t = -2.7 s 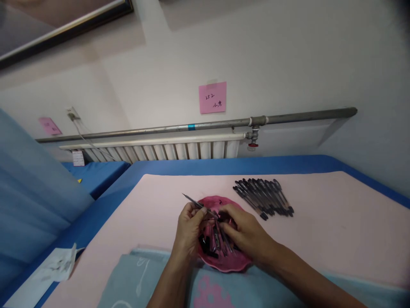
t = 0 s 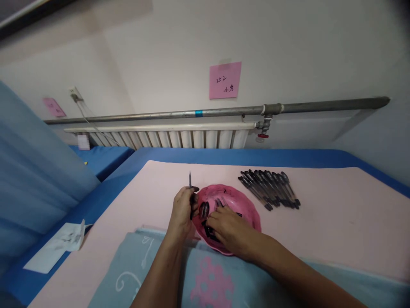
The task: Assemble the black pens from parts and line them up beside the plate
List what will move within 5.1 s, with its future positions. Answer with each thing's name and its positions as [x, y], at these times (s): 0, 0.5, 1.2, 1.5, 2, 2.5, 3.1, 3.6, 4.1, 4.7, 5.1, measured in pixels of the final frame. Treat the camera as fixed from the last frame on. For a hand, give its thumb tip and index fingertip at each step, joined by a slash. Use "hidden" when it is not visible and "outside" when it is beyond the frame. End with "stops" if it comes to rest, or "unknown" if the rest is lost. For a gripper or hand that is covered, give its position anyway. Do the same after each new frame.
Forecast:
clear pen barrel with refill: [191, 195] [197, 192] [225, 201] [225, 202] [224, 202] [223, 205] [220, 207] [218, 211] [198, 195] [196, 192] [202, 194]
black rubber pen grip: hidden hidden [234, 184] [235, 185] [238, 185] [230, 193] [226, 197] [223, 200] [200, 187] [198, 185] [204, 188]
left hand: [197, 189]/[198, 190] [203, 190]/[202, 198] [225, 202]/[222, 211] [225, 202]/[223, 213] [224, 202]/[222, 212] [226, 204]/[223, 210] [220, 201]/[225, 199] [221, 199]/[225, 196] [198, 185]/[201, 196] [200, 187]/[198, 193] [205, 189]/[203, 196]
right hand: [215, 229]/[210, 235] [216, 225]/[210, 227] [236, 184]/[235, 180] [239, 183]/[238, 180] [241, 183]/[241, 180] [230, 193]/[231, 186] [225, 201]/[226, 197] [224, 196]/[222, 198] [232, 192]/[231, 193] [213, 228]/[205, 231] [219, 225]/[211, 225]

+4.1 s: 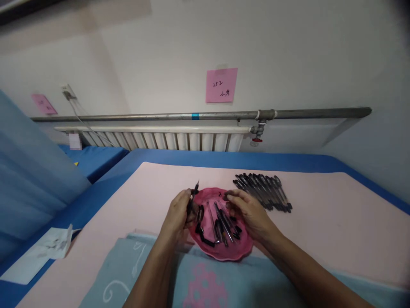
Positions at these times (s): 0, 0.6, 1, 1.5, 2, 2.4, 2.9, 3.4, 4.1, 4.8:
clear pen barrel with refill: [192, 198] [191, 195] [197, 197] [211, 205] [214, 208] [213, 212] [216, 207] [205, 202] [214, 208] [211, 207]
black rubber pen grip: [195, 191] [193, 188] [199, 191] [214, 200] [218, 201] [219, 202] [220, 202] [208, 195] [217, 202] [215, 205]
silver pen tip cone: hidden hidden hidden [225, 189] [221, 195] [223, 193] [222, 194] [211, 189] [220, 195] [220, 201]
left hand: [193, 189]/[195, 200] [195, 191]/[193, 196] [199, 192]/[197, 199] [214, 201]/[211, 209] [216, 202]/[215, 210] [218, 200]/[214, 209] [219, 201]/[218, 208] [211, 195]/[208, 204] [217, 199]/[213, 207] [217, 207]/[223, 208]
right hand: [226, 196]/[225, 196] [207, 232]/[199, 235] [213, 229]/[205, 229] [226, 188]/[224, 188] [221, 193]/[223, 194] [225, 193]/[225, 191] [221, 194]/[223, 196] [220, 196]/[214, 191] [222, 196]/[219, 191] [221, 196]/[222, 201]

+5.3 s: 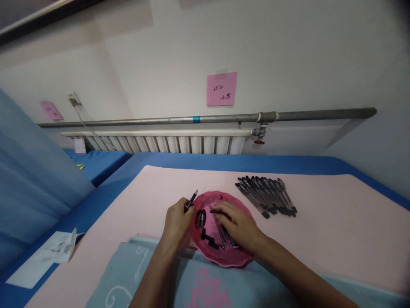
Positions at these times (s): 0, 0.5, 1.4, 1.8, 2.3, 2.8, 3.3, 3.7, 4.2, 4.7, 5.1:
clear pen barrel with refill: [188, 206] [190, 207] [201, 214] [203, 215] [206, 218] [211, 216] [208, 213] [206, 210] [206, 212] [207, 213] [204, 210]
black rubber pen grip: [192, 200] [194, 200] [207, 210] [210, 210] [212, 210] [216, 211] [212, 205] [210, 203] [211, 203] [212, 204] [209, 202]
silver pen tip cone: [196, 192] [198, 193] hidden hidden hidden hidden [216, 197] [214, 196] [215, 196] [216, 197] [213, 196]
clear and black pen cap: [202, 217] [202, 217] [217, 205] [218, 205] [220, 208] [228, 198] [234, 192] [236, 190] [238, 192] [241, 190] [238, 192]
left hand: [193, 205]/[193, 211] [194, 205]/[194, 211] [207, 215]/[209, 220] [207, 219]/[212, 214] [214, 223]/[217, 219] [217, 213]/[211, 221] [212, 207]/[209, 215] [211, 205]/[208, 213] [211, 205]/[208, 213] [212, 207]/[208, 216] [210, 205]/[206, 214]
right hand: [217, 214]/[208, 212] [218, 229]/[211, 222] [225, 207]/[211, 201] [225, 201]/[224, 193] [225, 202]/[224, 193] [234, 190]/[237, 189] [240, 187]/[243, 186] [241, 188]/[244, 187] [238, 188]/[242, 190] [242, 186]/[241, 187] [244, 190]/[237, 186]

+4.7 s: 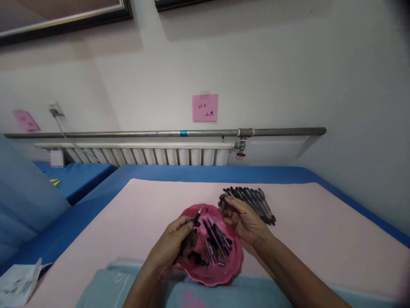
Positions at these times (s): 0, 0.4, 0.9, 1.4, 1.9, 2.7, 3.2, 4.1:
clear pen barrel with refill: [192, 228] [189, 225] [190, 225] [199, 228] [199, 231] [198, 221] [231, 214] hidden
clear and black pen cap: [222, 202] [221, 204] [219, 206] [216, 207] [207, 218] [196, 208] [222, 203] hidden
left hand: [196, 221]/[193, 230] [194, 219]/[190, 228] [194, 220]/[191, 230] [202, 225]/[197, 235] [206, 233]/[204, 233] [210, 224]/[208, 216] [184, 213]/[184, 210] [198, 231]/[202, 232]
right hand: [224, 198]/[223, 198] [225, 202]/[220, 198] [224, 199]/[221, 197] [223, 199]/[221, 198] [212, 211]/[210, 210] [202, 233]/[200, 236] [239, 211]/[237, 217] [230, 212]/[228, 217]

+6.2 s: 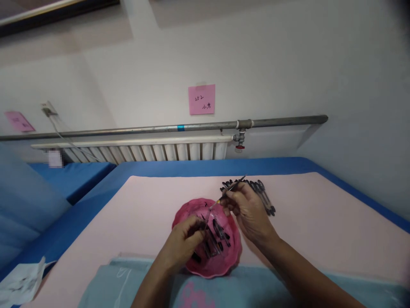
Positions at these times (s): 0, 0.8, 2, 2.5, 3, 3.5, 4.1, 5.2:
clear pen barrel: hidden [210, 227] [181, 213] [184, 211] [187, 211] stops
black ink refill: [231, 188] [222, 199] [177, 200] stops
black pen end plug: hidden hidden [214, 224] [205, 219] [205, 219] [204, 220] stops
right hand: [228, 189]/[231, 190] [219, 202]/[223, 203] [217, 242]/[218, 251] [208, 230]/[200, 223] [207, 228]/[199, 221] [207, 223]/[201, 225] [206, 221]/[204, 222] [205, 223]/[199, 217]

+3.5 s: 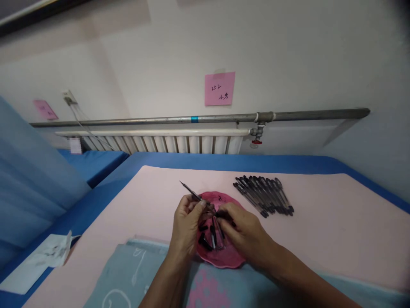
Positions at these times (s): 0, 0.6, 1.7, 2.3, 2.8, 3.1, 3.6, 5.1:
clear pen barrel: [202, 202] [202, 204] [201, 205] [203, 205] [186, 201] [189, 200] [196, 202] [213, 215]
black ink refill: [192, 192] [189, 194] [191, 194] [194, 194] [182, 188] [189, 188] [199, 191] hidden
black pen end plug: [219, 213] [217, 213] [217, 213] [216, 216] [192, 219] hidden hidden hidden
black rubber pen grip: hidden hidden hidden hidden [203, 228] [202, 228] [211, 203] [220, 201]
left hand: [206, 199]/[201, 199] [204, 198]/[198, 200] [207, 200]/[200, 202] [207, 201]/[202, 203] [190, 197]/[190, 195] [190, 195]/[194, 199] [198, 197]/[200, 207] [217, 206]/[213, 215]
right hand: [222, 216]/[216, 218] [221, 214]/[219, 215] [220, 216]/[214, 210] [218, 222]/[211, 214] [220, 215]/[215, 217] [207, 232]/[203, 235] [215, 208]/[207, 204] [218, 202]/[218, 201]

